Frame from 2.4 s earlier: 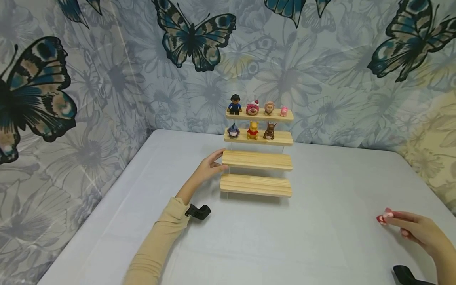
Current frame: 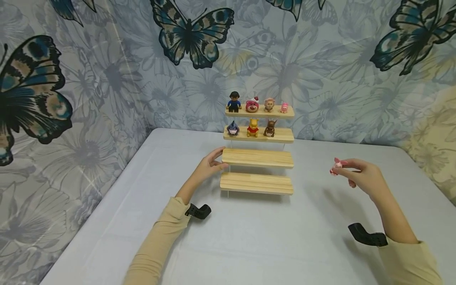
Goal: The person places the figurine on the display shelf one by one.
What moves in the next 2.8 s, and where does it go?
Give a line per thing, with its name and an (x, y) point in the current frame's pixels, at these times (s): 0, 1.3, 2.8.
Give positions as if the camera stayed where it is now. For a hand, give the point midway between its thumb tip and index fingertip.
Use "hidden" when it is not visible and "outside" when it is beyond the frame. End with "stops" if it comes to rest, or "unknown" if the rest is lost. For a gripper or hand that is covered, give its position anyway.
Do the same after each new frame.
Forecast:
pink Piglet figurine: (336, 167) (311, 140) (286, 129)
right hand: (344, 166) (318, 138) (294, 126)

